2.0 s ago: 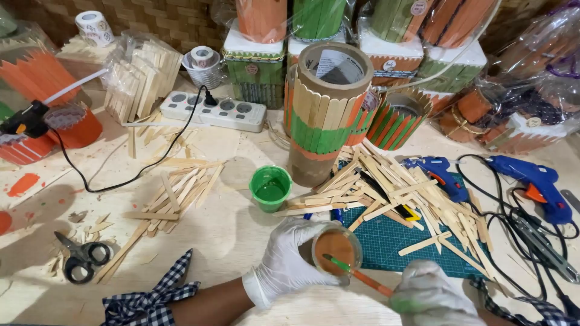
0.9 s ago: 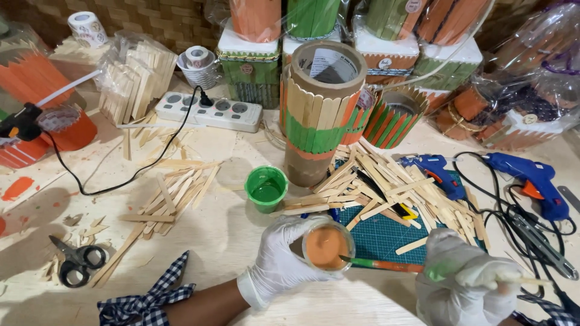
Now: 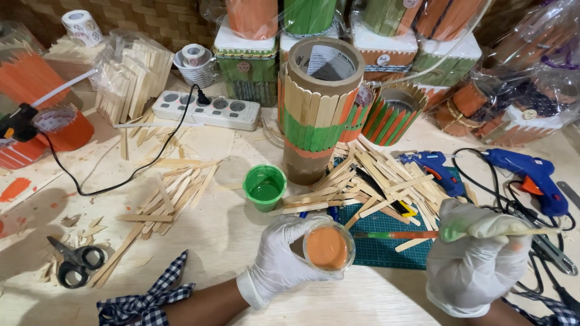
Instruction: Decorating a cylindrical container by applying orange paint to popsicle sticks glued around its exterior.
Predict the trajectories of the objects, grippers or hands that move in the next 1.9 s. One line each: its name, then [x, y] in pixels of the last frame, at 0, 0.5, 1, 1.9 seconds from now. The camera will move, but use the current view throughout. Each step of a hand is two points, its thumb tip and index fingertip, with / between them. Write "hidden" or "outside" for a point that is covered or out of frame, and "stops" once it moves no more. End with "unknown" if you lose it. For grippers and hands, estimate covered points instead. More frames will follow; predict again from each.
paintbrush: [440, 235] [412, 221] [424, 225] [417, 231]
right hand: [493, 238]/[482, 230] [456, 213]/[443, 205] [471, 219]/[452, 218] [461, 229]/[442, 226]

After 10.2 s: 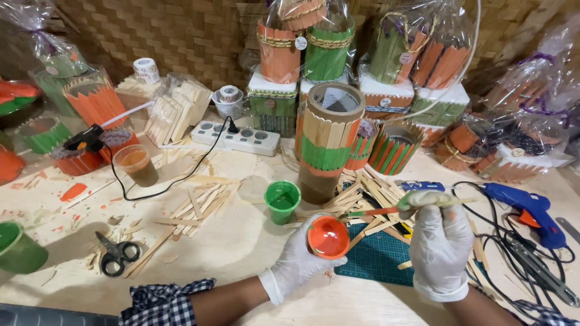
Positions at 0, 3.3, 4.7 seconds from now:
paintbrush: [403, 208] hidden [351, 208]
bright orange paint cup: [328, 238] [320, 229] [302, 211]
green paint cup: [282, 201] [140, 188] [143, 189]
left hand: [347, 259]/[334, 218] [190, 190]/[108, 172] [323, 227]/[306, 194]

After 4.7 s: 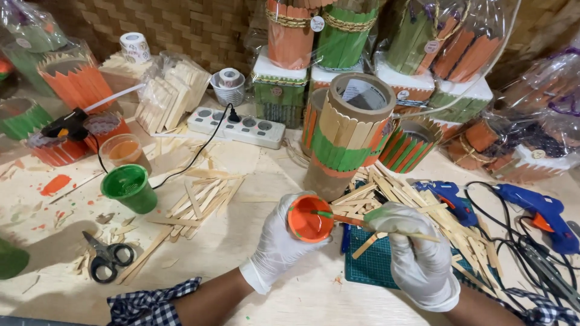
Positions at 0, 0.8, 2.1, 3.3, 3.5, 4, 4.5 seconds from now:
paintbrush: [372, 225] hidden [436, 69] [443, 149] [438, 148] [434, 154] [435, 159]
bright orange paint cup: [311, 220] [316, 245] [318, 251] stops
green-banded cylinder covered in popsicle sticks: [351, 126] [351, 126] [347, 130] [408, 58] [413, 54] [427, 78] [435, 91]
left hand: [333, 237]/[315, 200] [337, 273]/[324, 226] [287, 220]/[276, 183] [382, 152]/[330, 60] [354, 88]/[336, 37] [365, 77]/[404, 83] [400, 81]/[408, 97]
right hand: [397, 232]/[385, 226] [475, 151]/[450, 147] [340, 85]/[369, 96] [471, 87]/[467, 101] [468, 100]/[471, 97] [459, 114]/[463, 103] [461, 123]/[468, 111]

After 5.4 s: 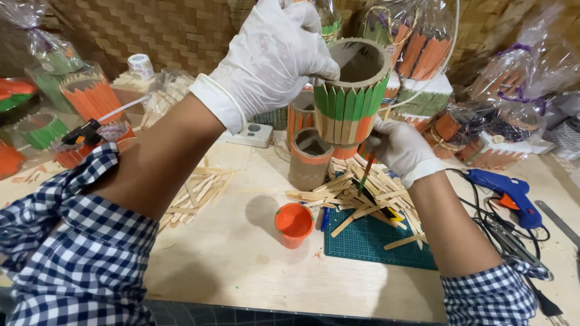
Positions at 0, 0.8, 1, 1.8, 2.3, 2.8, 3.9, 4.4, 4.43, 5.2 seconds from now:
paintbrush: [373, 154] [418, 147] [419, 146] [416, 147] [402, 159] [398, 187] [361, 200] [349, 196] [349, 196] [353, 201]
bright orange paint cup: [294, 225] [294, 225] [294, 225] [294, 225] [294, 225] [294, 225] [308, 207] stops
green-banded cylinder covered in popsicle sticks: [351, 93] [315, 112] [315, 112] [314, 113] [314, 116] [321, 114] stops
left hand: [311, 66]/[339, 72] [309, 91]/[297, 75] [312, 95]/[288, 73] [310, 101]/[283, 75] [283, 89]/[311, 93] [273, 145]/[262, 102] [321, 225]/[315, 192] [289, 194]/[292, 180] [281, 198]/[285, 175] [312, 179]/[312, 143]
right hand: [373, 122]/[366, 115] [434, 114]/[414, 103] [437, 113]/[416, 101] [436, 116]/[413, 103] [409, 140]/[381, 135] [427, 195]/[404, 183] [373, 199]/[365, 196] [358, 196]/[350, 192] [358, 195]/[351, 193] [364, 203]/[360, 197]

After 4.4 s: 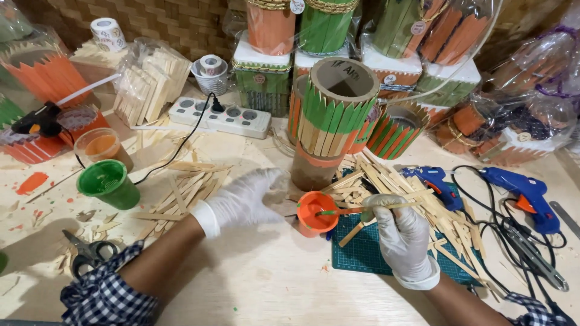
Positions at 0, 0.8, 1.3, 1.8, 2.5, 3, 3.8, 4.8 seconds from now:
paintbrush: [367, 209] [372, 214] [368, 211] [374, 209] [386, 204] [391, 215] [414, 186] [420, 176]
left hand: [285, 205]/[288, 175] [320, 181]/[319, 138] [326, 179]/[318, 136] [327, 181]/[317, 136] [330, 185]/[314, 133] stops
right hand: [379, 209]/[370, 205] [384, 217]/[381, 211] [377, 214]/[373, 206] [387, 206]/[375, 203] [404, 197]/[390, 200] [403, 212]/[389, 213] [439, 187]/[423, 183] [444, 177]/[429, 173]

